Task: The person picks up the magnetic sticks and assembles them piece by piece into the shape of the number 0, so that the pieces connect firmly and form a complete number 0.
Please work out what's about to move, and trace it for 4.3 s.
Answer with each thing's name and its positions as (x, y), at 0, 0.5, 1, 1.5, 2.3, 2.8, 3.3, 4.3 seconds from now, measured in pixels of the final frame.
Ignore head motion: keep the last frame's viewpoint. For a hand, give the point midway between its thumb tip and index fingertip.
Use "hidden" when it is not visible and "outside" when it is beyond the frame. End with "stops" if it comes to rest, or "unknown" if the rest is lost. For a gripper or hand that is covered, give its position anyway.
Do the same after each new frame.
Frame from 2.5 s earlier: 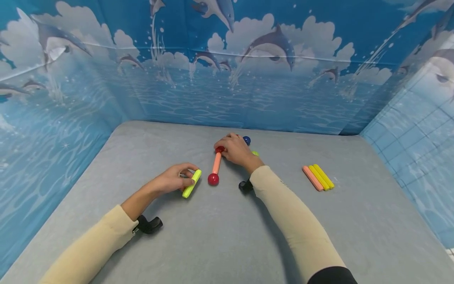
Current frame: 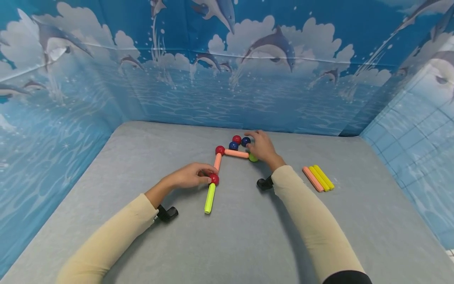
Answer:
blue magnetic ball: (246, 142) (247, 143) (253, 141) (245, 162) (234, 206) (227, 210) (223, 213) (216, 212)
left hand: (221, 177) (222, 178) (224, 177) (225, 176) (226, 174) (228, 172) stops
right hand: (252, 140) (253, 142) (258, 140) (251, 163) (239, 207) (232, 212) (229, 214) (222, 215)

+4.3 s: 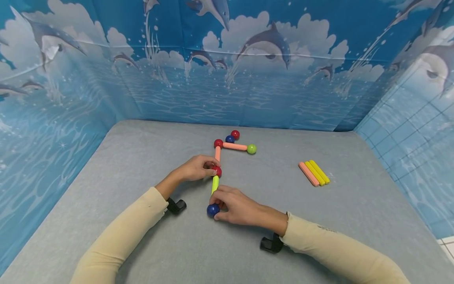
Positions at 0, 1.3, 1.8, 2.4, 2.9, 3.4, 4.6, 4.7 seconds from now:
salmon pink magnetic stick: (309, 174) (309, 174) (308, 174) (307, 174) (304, 175) (299, 180) (248, 209) (245, 210)
left hand: (225, 169) (217, 173) (213, 200) (217, 210) stops
right hand: (220, 213) (247, 192) (292, 175) (314, 173) (308, 175) (304, 179) (250, 208) (246, 210)

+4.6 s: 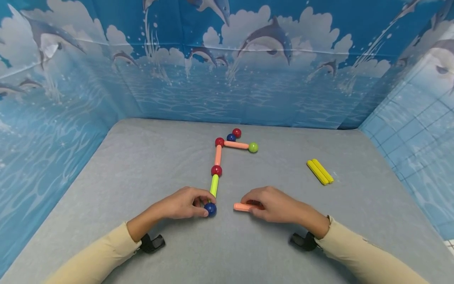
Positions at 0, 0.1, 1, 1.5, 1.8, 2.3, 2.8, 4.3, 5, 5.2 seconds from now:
salmon pink magnetic stick: (249, 208) (245, 210) (235, 211) stops
right hand: (251, 208) (247, 209) (236, 211) (234, 212) (233, 212) (234, 210) (235, 204) (238, 134) (238, 136) (238, 138)

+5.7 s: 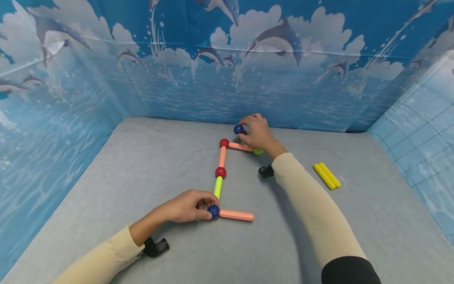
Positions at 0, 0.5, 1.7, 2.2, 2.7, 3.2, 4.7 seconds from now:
blue magnetic ball: (238, 130) (265, 165) (273, 209) (267, 216) (264, 217) stops
left hand: (222, 213) (225, 214) (226, 214) (226, 215) (226, 216) (226, 197) (234, 173)
right hand: (245, 132) (271, 167) (278, 210) (272, 218) (269, 221) (268, 196) (324, 170)

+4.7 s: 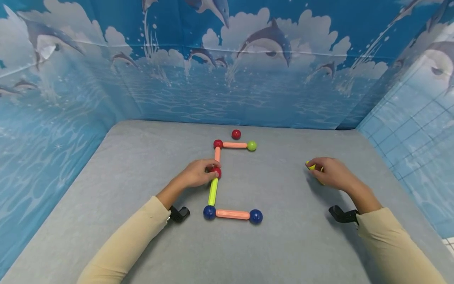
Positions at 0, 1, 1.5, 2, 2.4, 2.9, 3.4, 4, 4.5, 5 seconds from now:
yellow magnetic stick: (314, 170) (309, 174) (293, 180) (264, 185) (259, 187) (258, 190) (257, 192) stops
left hand: (227, 171) (227, 171) (227, 171) (227, 171) (227, 171) (227, 171) (227, 171) (227, 152) (239, 132) (246, 133)
right hand: (315, 168) (312, 169) (297, 170) (270, 176) (266, 178) (265, 181) (263, 183) stops

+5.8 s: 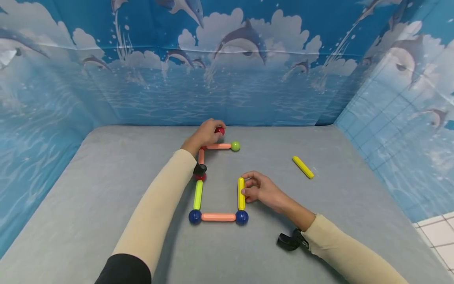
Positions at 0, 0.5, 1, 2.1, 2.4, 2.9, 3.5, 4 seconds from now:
red magnetic ball: (220, 131) (222, 143) (233, 159) (235, 172) stops
left hand: (231, 132) (234, 145) (242, 159) (243, 172) (224, 165) (208, 174) stops
right hand: (248, 184) (246, 182) (246, 183) (245, 186) (245, 186) (246, 187) (249, 185) (301, 157)

